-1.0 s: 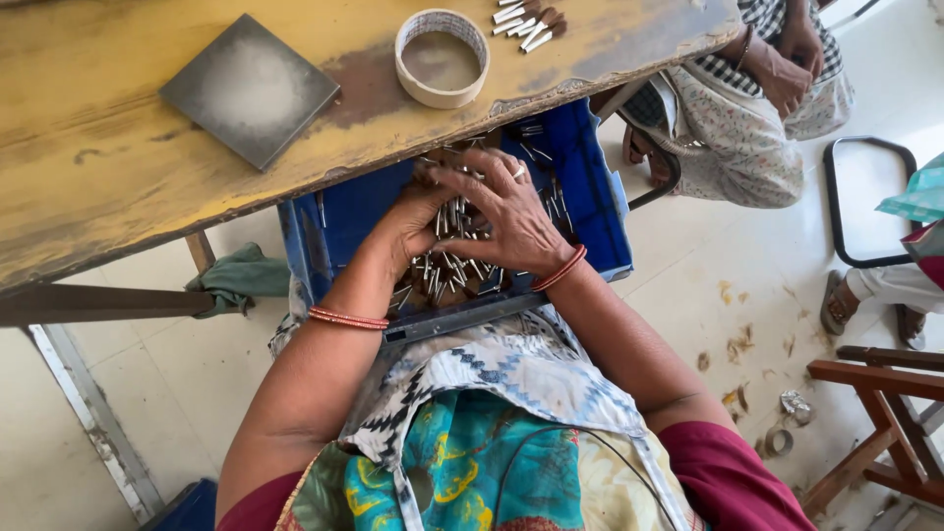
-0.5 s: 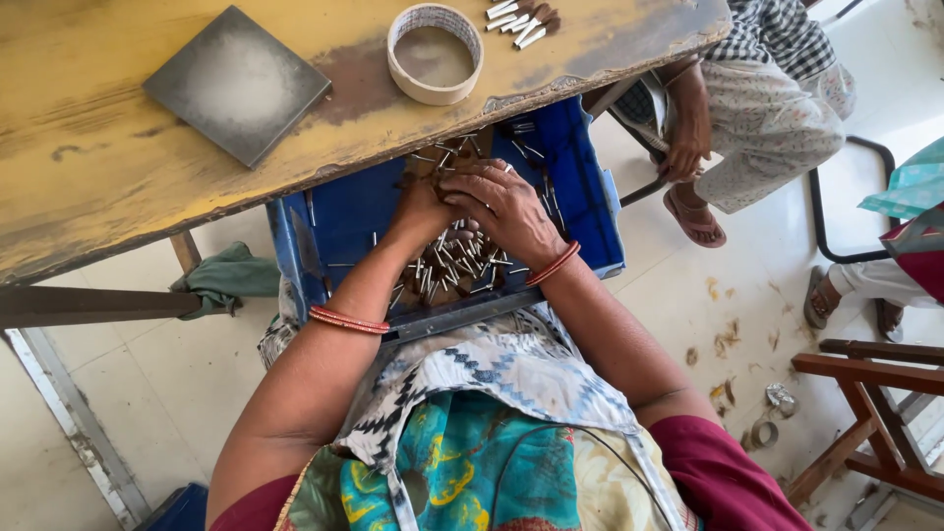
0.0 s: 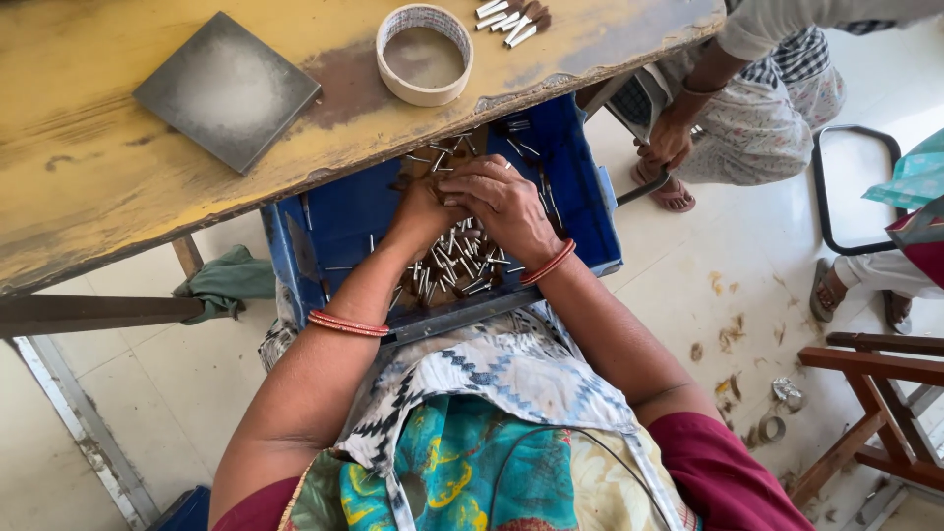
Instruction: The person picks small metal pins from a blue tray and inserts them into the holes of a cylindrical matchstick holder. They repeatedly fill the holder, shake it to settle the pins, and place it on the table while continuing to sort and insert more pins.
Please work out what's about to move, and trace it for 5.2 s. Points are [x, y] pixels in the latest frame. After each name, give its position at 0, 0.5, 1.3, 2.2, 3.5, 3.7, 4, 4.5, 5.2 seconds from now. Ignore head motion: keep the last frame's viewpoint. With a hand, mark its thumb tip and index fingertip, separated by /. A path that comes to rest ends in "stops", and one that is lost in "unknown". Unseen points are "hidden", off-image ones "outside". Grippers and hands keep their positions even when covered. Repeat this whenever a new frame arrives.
bunch of metal pins with brown bristles: [445, 195] [450, 184] [429, 186] [452, 180] [445, 177] [440, 178] [430, 187] [430, 184] [449, 214]
left hand: [473, 212]/[474, 185] [451, 168]/[458, 156] [450, 197]/[448, 181] [472, 194]/[473, 174] [449, 204]/[457, 186] [449, 187]/[450, 170] [448, 194]/[443, 165] [430, 162]/[433, 158] [473, 211]/[472, 182]
right hand: [458, 201]/[445, 182] [476, 195]/[462, 177] [449, 211]/[441, 193] [483, 180]/[481, 165] [465, 203]/[464, 183] [473, 202]/[471, 188] [458, 240]/[462, 173] [456, 239]/[442, 187] [439, 243]/[433, 168]

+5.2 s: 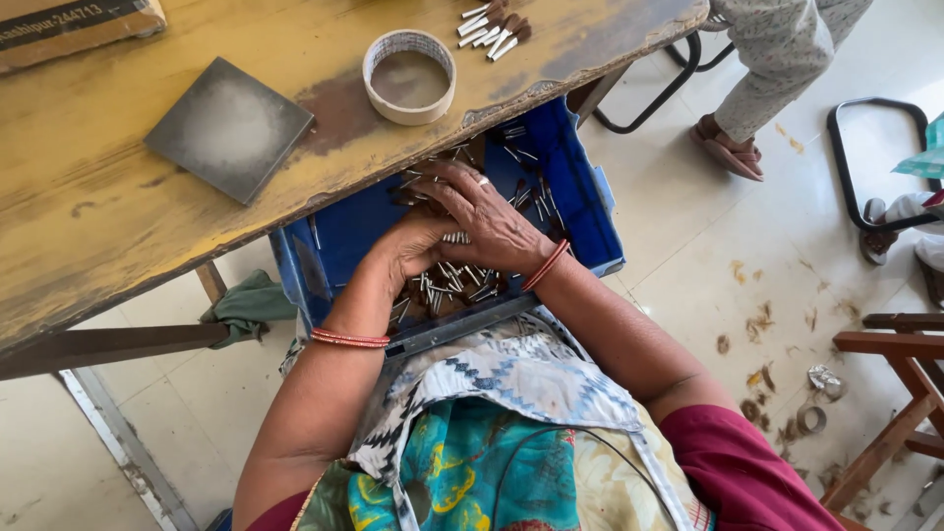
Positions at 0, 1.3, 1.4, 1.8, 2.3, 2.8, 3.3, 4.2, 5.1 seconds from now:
bunch of metal pins with brown bristles: [444, 226] [433, 203] [436, 201] [429, 199] [420, 221] [424, 203] [438, 191] [425, 193] [425, 212]
left hand: [466, 221]/[465, 193] [461, 224]/[456, 195] [462, 223]/[458, 199] [446, 211]/[444, 190] [441, 200]/[439, 182] [443, 219]/[446, 198] [455, 188]/[455, 166] [451, 200]/[452, 181] [462, 220]/[462, 196]
right hand: [431, 255]/[418, 184] [460, 207]/[449, 186] [461, 216]/[447, 196] [455, 235]/[440, 208] [445, 243]/[441, 201] [436, 237]/[426, 209] [475, 187]/[468, 170] [447, 212]/[452, 194] [449, 259]/[426, 185]

